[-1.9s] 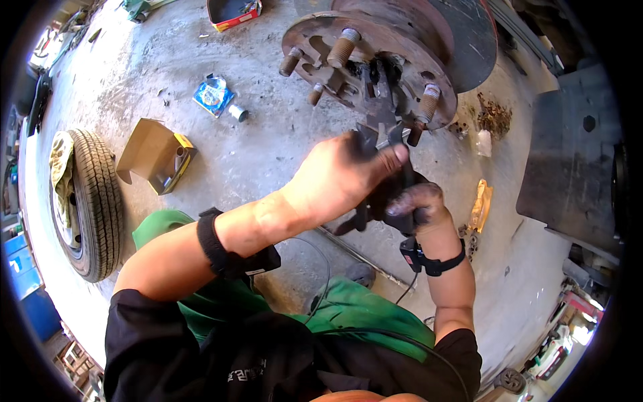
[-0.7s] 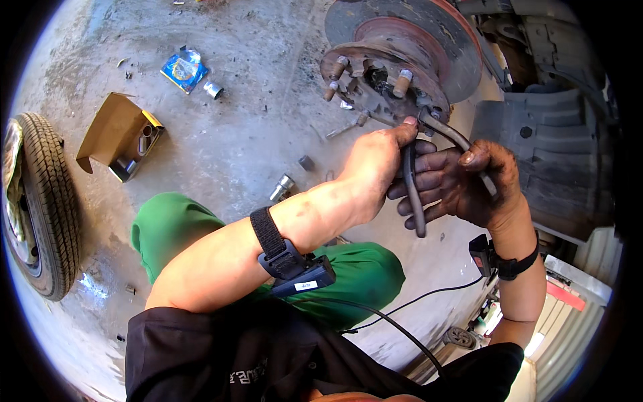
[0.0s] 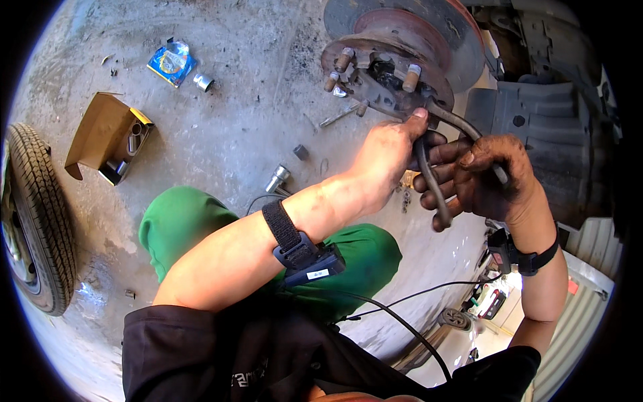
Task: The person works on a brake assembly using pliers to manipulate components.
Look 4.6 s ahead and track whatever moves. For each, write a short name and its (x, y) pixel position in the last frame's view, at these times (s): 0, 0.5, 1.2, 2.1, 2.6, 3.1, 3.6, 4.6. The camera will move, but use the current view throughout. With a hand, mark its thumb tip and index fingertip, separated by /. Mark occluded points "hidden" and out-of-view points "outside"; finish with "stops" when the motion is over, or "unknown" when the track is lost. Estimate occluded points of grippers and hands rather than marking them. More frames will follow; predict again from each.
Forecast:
dark metal pliers: (430, 126) (438, 123) (400, 140) (381, 116) (376, 118) (373, 113) (364, 112) (376, 105)
left hand: (420, 104)/(438, 138) (475, 113)/(462, 164) (433, 149)/(421, 168) (381, 119)/(365, 132) (370, 119)/(349, 124) (393, 141)/(367, 133) (370, 119)/(350, 127) (393, 152)/(367, 149)
right hand: (476, 150)/(435, 164) (467, 149)/(438, 160) (407, 203)/(394, 195) (390, 170)/(360, 135) (367, 151)/(343, 138) (365, 149)/(351, 150) (361, 148)/(334, 126) (382, 141)/(371, 149)

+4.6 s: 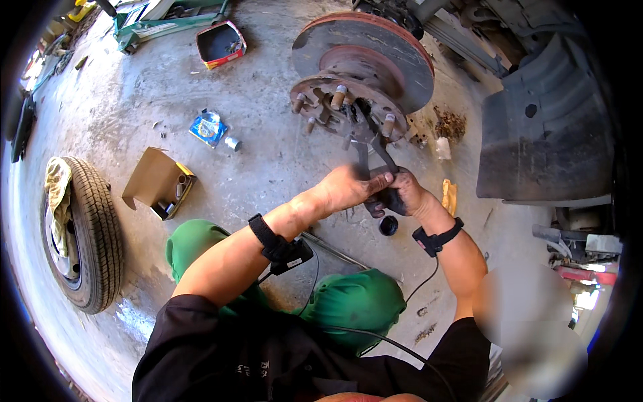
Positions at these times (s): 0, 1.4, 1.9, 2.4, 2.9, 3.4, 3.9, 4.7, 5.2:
dark metal pliers: (367, 141) (352, 150) (352, 143) (357, 150) (354, 150) (358, 152) (371, 151) (367, 155) (349, 159)
left hand: (388, 180)/(370, 185) (370, 163)/(355, 162) (359, 151)/(340, 159) (354, 155)/(335, 166) (371, 164)/(350, 176) (374, 172)/(358, 176) (381, 175)/(366, 180) (376, 173)/(369, 179) (355, 183)/(344, 184)
right hand: (378, 173)/(371, 183) (342, 189)/(335, 172) (347, 189)/(329, 163) (358, 194)/(332, 174) (352, 192)/(338, 186) (353, 208)/(344, 205) (385, 221)/(365, 208) (378, 212)/(365, 219) (335, 229)/(317, 205)

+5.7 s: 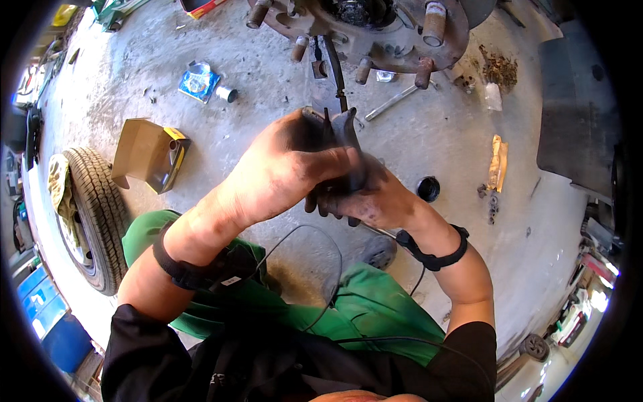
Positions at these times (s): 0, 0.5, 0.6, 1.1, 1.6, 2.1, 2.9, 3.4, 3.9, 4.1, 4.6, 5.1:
dark metal pliers: (332, 116) (361, 80) (368, 65) (377, 63) (380, 62) (382, 61) (378, 63) (384, 82) (382, 53) (374, 72) (366, 81) (368, 73)
left hand: (351, 164)/(349, 163) (354, 104)/(344, 98) (357, 92)/(351, 86) (363, 85)/(359, 78) (375, 88)/(368, 94) (377, 83)/(373, 89) (385, 82)/(378, 83) (417, 130)/(388, 140) (425, 70)/(411, 132) (414, 88)/(392, 153) (377, 89)/(357, 119) (386, 72)/(364, 115)
right hand: (321, 204)/(313, 193) (356, 178)/(330, 135) (366, 165)/(335, 110) (392, 135)/(353, 85) (400, 136)/(357, 97) (406, 117)/(351, 100) (394, 124)/(359, 138) (381, 151)/(369, 160) (395, 126)/(381, 145) (386, 150)/(369, 170) (405, 160)/(336, 116) (371, 146)/(352, 149)

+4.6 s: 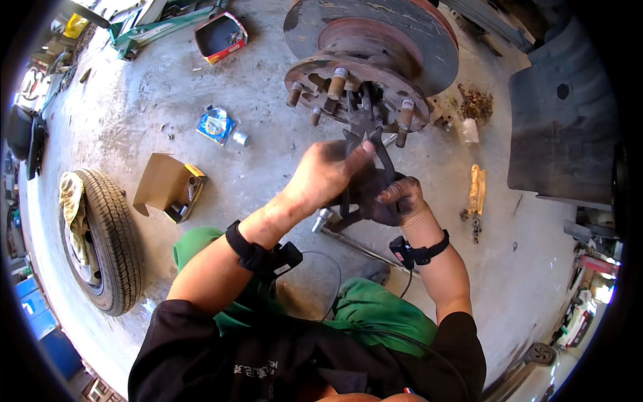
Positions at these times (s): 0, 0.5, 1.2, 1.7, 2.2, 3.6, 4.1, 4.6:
dark metal pliers: (363, 139) (371, 143) (368, 146) (366, 143) (351, 163) (338, 215) (340, 225) (340, 225)
thin metal cotter pin: hidden hidden hidden hidden hidden (343, 162) (343, 162) (325, 166)
left hand: (370, 145)/(356, 166) (377, 135)/(361, 163) (364, 149)/(363, 161) (359, 150)/(359, 161) (352, 188)/(342, 176) (130, 186)/(124, 162) (161, 205)/(168, 198) (174, 214)/(178, 209)
right hand: (390, 195)/(341, 164) (367, 187)/(354, 189) (391, 207)/(340, 170) (366, 192)/(338, 159) (344, 216)/(337, 210) (362, 225)/(365, 216) (353, 222)/(365, 213) (356, 160)/(357, 155)

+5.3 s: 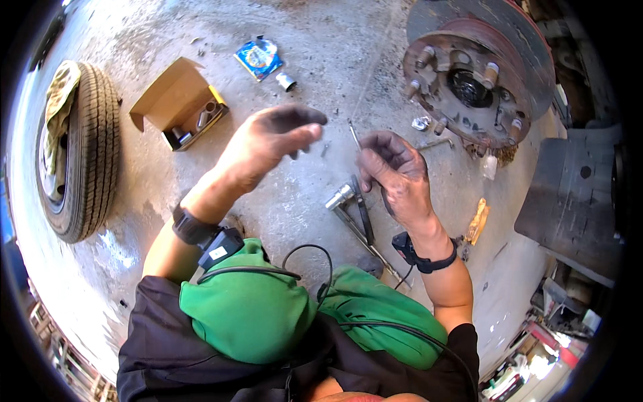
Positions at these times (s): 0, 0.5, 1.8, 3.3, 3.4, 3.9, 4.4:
thin metal cotter pin: (355, 136) (332, 148) (489, 107) (484, 91) stops
left hand: (318, 132)/(321, 123) (329, 154)/(327, 152) (387, 179)/(384, 193) (373, 170)/(374, 181) (376, 168)/(377, 178) (388, 146)/(389, 152) (444, 107)/(450, 83)
right hand: (364, 155)/(358, 145) (335, 167)/(340, 154) (502, 131)/(508, 129) (497, 95)/(514, 104) (505, 102)/(519, 103) (498, 121)/(506, 105) (498, 129)/(507, 104)

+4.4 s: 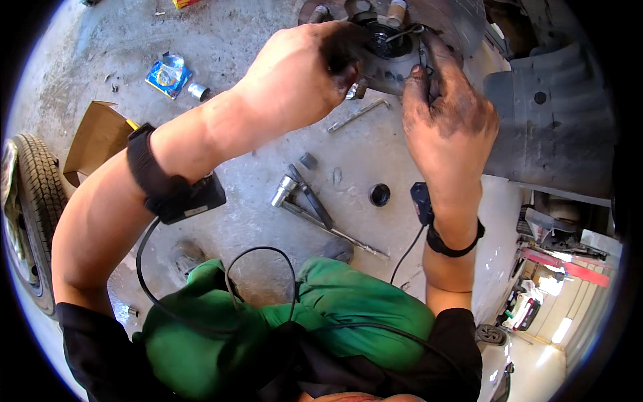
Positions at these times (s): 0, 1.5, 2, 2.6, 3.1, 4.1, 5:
dark metal pliers: (311, 196) (311, 196) (311, 196) (311, 196) (311, 196) (361, 162) (356, 163)
thin metal cotter pin: (404, 33) (399, 31) (400, 31) (402, 88) (400, 140) (350, 149) (343, 146)
left hand: (357, 68)/(359, 41) (400, 41)/(394, 37) (405, 44)/(397, 36) (399, 53)/(403, 54) (392, 162)/(382, 147) (338, 159)/(327, 166) (335, 152)/(335, 164)
right hand: (427, 75)/(430, 45) (449, 94)/(452, 84) (445, 86)/(450, 74) (430, 90)/(442, 58) (304, 214)/(320, 192) (359, 212)/(348, 163) (360, 201)/(355, 159)

